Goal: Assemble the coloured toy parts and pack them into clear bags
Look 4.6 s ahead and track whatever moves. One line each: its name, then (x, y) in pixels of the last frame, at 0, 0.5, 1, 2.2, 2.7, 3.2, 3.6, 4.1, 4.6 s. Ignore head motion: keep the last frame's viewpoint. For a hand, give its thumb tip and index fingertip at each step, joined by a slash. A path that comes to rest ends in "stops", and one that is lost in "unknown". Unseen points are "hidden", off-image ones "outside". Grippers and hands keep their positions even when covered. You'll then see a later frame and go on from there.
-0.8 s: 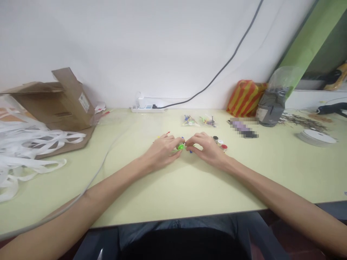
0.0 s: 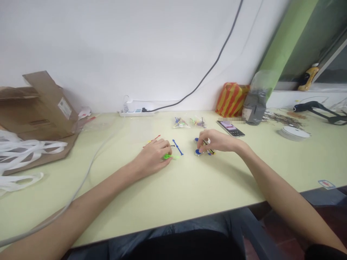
blue toy disc: (198, 152) (181, 162) (174, 157) (170, 152) (171, 151) (170, 148) (171, 149) (174, 145) (176, 151)
blue toy stick: (178, 147) (178, 147) (180, 148) (177, 141) (169, 151) (166, 148) (168, 151) (171, 146) (173, 153)
left hand: (171, 157)/(170, 158) (175, 160)/(176, 153) (173, 158)/(173, 157) (177, 156)/(173, 154) (178, 155)/(177, 155) (177, 153)/(176, 151) (175, 152)/(178, 150) (169, 148)/(171, 141) (154, 139)/(161, 137)
right hand: (198, 151)/(199, 151) (183, 163)/(182, 162) (181, 151)/(180, 154) (179, 145)/(184, 143) (177, 149)/(177, 151) (179, 151)/(174, 155) (178, 152)/(178, 151) (181, 145)/(181, 149) (182, 150)/(181, 151)

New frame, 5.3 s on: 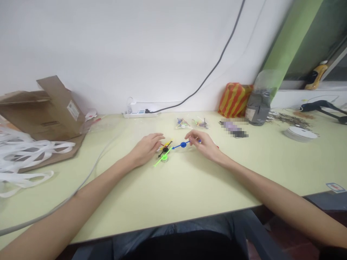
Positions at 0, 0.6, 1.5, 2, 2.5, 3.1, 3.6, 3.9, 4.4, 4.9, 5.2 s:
blue toy disc: (183, 144) (180, 148) (181, 147) (181, 147) (181, 147) (181, 147) (181, 147) (180, 147) (171, 136) (156, 139) (148, 140)
blue toy stick: (181, 145) (178, 145) (180, 146) (181, 146) (181, 146) (181, 146) (181, 146) (177, 144) (168, 137) (157, 138) (151, 139)
clear plastic bag: hidden hidden (142, 129) (172, 127) (171, 132) (180, 152) (164, 135) (160, 132) (160, 134) (162, 134) (155, 131)
left hand: (161, 142)/(166, 140) (170, 159)/(175, 143) (149, 138)/(150, 132) (161, 141)/(174, 131) (161, 139)/(165, 128) (165, 151)/(180, 139) (160, 145)/(161, 122) (157, 142)/(154, 116) (160, 143)/(159, 119) (164, 144)/(159, 119) (154, 136)/(155, 116)
right hand: (190, 140)/(186, 141) (185, 148)/(182, 147) (176, 144)/(167, 143) (187, 132)/(184, 118) (185, 132)/(183, 135) (172, 157)/(160, 159) (183, 143)/(181, 138) (186, 150)/(179, 140) (179, 134)/(180, 135) (173, 144)/(171, 144) (179, 138)/(174, 135)

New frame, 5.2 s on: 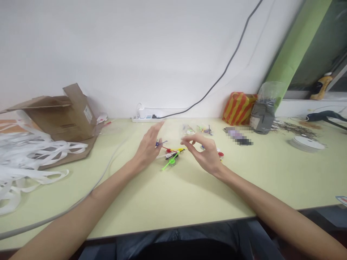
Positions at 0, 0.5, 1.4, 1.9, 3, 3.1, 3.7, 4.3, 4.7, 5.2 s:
blue toy disc: (157, 144) (148, 135) (162, 146) (163, 148) hidden hidden hidden hidden hidden hidden
blue toy stick: (160, 143) (149, 132) (164, 143) (166, 145) (164, 135) (156, 145) (156, 145) (161, 150) hidden hidden
yellow toy stick with disc: (181, 150) (181, 150) (173, 119) (165, 125) (162, 139) (157, 134) (156, 136) (164, 144) (166, 147) (160, 137)
black toy stick with disc: (175, 155) (175, 155) (175, 155) (175, 155) (175, 155) (175, 155) (180, 145) (174, 104) (169, 125) (157, 145)
clear plastic bag: (164, 136) (150, 126) (168, 145) (168, 147) (163, 139) (157, 132) (157, 133) (166, 148) (169, 151) (161, 141)
left hand: (162, 140)/(164, 122) (162, 135)/(156, 125) (171, 151)/(175, 139) (174, 153)/(178, 141) (171, 146)/(171, 132) (168, 141)/(166, 129) (167, 139)/(163, 128) (174, 150)/(175, 140) (176, 154)/(177, 140) (170, 141)/(167, 132)
right hand: (187, 143)/(183, 140) (190, 149)/(189, 150) (181, 106)/(179, 111) (166, 110)/(166, 115) (168, 107)/(168, 111) (175, 119)/(175, 120) (189, 143)/(189, 142) (181, 92)/(179, 96) (175, 114)/(175, 115) (177, 124)/(174, 123)

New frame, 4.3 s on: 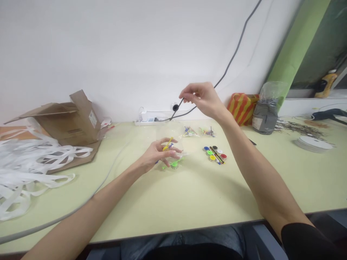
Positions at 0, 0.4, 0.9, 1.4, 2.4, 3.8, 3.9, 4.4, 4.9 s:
yellow toy stick with disc: (166, 147) (169, 150) (163, 140) (164, 143) (162, 138) (169, 147) (169, 148) (167, 145) (166, 141)
black toy stick with disc: (176, 108) (172, 128) (160, 148) (160, 150) (161, 149) hidden hidden hidden (161, 147)
red toy stick with disc: (172, 153) (172, 153) (172, 153) (173, 134) (160, 134) (169, 144) (169, 144) (167, 140) (168, 136)
white toy stick with disc: (178, 157) (178, 157) (178, 157) (178, 157) (178, 157) (169, 127) (166, 133) (163, 146) (165, 143)
clear plastic bag: (169, 151) (172, 153) (164, 144) (165, 145) (160, 137) (171, 150) (171, 150) (169, 148) (166, 141)
left hand: (177, 153)/(177, 143) (179, 157)/(179, 143) (172, 144)/(170, 134) (173, 146)/(170, 136) (170, 143)/(166, 132) (177, 152)/(174, 138) (178, 152)/(174, 138) (176, 150)/(171, 136) (175, 147)/(170, 135)
right hand: (183, 95)/(181, 100) (177, 117)/(177, 119) (180, 127)/(177, 126) (182, 136)/(184, 136) (182, 135)/(180, 135) (172, 118)/(173, 120) (169, 126)/(169, 127) (167, 127)/(169, 128) (169, 110)/(168, 112)

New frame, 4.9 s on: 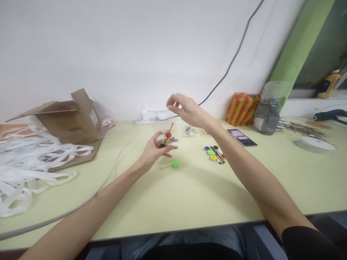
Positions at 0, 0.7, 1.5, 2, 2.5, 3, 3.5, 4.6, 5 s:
green toy stick with disc: (175, 164) (175, 163) (176, 108) (165, 140) (166, 146) (171, 150) (179, 164) (178, 168) (177, 169)
blue toy disc: hidden hidden hidden hidden hidden hidden (183, 175) (183, 178) (182, 182)
yellow toy stick with disc: (167, 140) (164, 139) hidden hidden hidden hidden (187, 168) (186, 170) (185, 173)
black toy stick with disc: (162, 146) (158, 142) hidden hidden (163, 157) (172, 162) (177, 174) (178, 176) (177, 179)
red toy stick with disc: (169, 135) (163, 135) (173, 142) (174, 145) (174, 144) (180, 149) (188, 161) (186, 163) (185, 166)
white toy stick with disc: (166, 142) (170, 138) (176, 150) (177, 151) (178, 149) hidden hidden hidden hidden
clear plastic bag: (167, 140) (163, 135) (169, 147) (170, 149) (170, 151) (177, 156) (184, 164) (183, 166) (182, 169)
left hand: (175, 146)/(170, 134) (170, 141)/(162, 130) (177, 149)/(173, 134) (178, 151)/(175, 137) (176, 146)/(171, 131) (181, 152)/(178, 141) (177, 146)/(180, 152) (174, 144)/(175, 144) (174, 143)/(171, 151)
right hand: (170, 109)/(169, 112) (186, 167)/(185, 161) (185, 102)/(185, 105) (169, 132)/(170, 132) (173, 128)/(176, 131) (181, 129)/(182, 123) (188, 140)/(194, 150) (191, 146)/(187, 145) (190, 143)/(187, 150)

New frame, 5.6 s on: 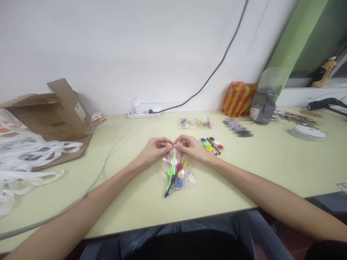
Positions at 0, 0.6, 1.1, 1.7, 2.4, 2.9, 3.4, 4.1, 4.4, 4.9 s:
green toy stick with disc: (171, 171) (172, 171) (171, 170) (171, 170) (170, 169) (173, 157) (164, 130) (167, 126) stops
blue toy disc: (179, 183) (178, 182) (178, 182) (178, 182) (175, 181) (180, 166) (167, 133) hidden hidden hidden
yellow toy stick with disc: (182, 173) (182, 173) (182, 172) (181, 173) (180, 172) (183, 159) hidden hidden hidden hidden
black toy stick with disc: (172, 183) (172, 181) (171, 181) (171, 181) (169, 179) (174, 166) hidden hidden hidden hidden
red toy stick with disc: (179, 167) (180, 166) (179, 166) (180, 166) (179, 165) (181, 153) (171, 126) (172, 123) stops
clear plastic bag: (177, 170) (178, 170) (177, 170) (177, 170) (176, 169) (178, 156) (169, 129) (171, 125) stops
blue toy disc: (203, 140) (203, 140) (203, 140) (203, 140) (203, 140) (203, 140) (203, 140) (203, 140) (204, 139) (195, 139)
left hand: (176, 148)/(175, 147) (176, 147)/(174, 154) (176, 148)/(175, 152) (176, 149)/(175, 153) (176, 148)/(174, 153) (167, 140)/(165, 144) (158, 137)/(158, 141) (154, 138)/(157, 138) (159, 141)/(164, 140) (168, 147)/(174, 146)
right hand: (174, 145)/(176, 145) (174, 146)/(174, 144) (173, 147)/(176, 151) (175, 148)/(175, 150) (175, 147)/(177, 151) (178, 135)/(177, 139) (173, 118)/(172, 119) (193, 123)/(191, 125) (203, 138)/(205, 140) (199, 140)/(194, 142)

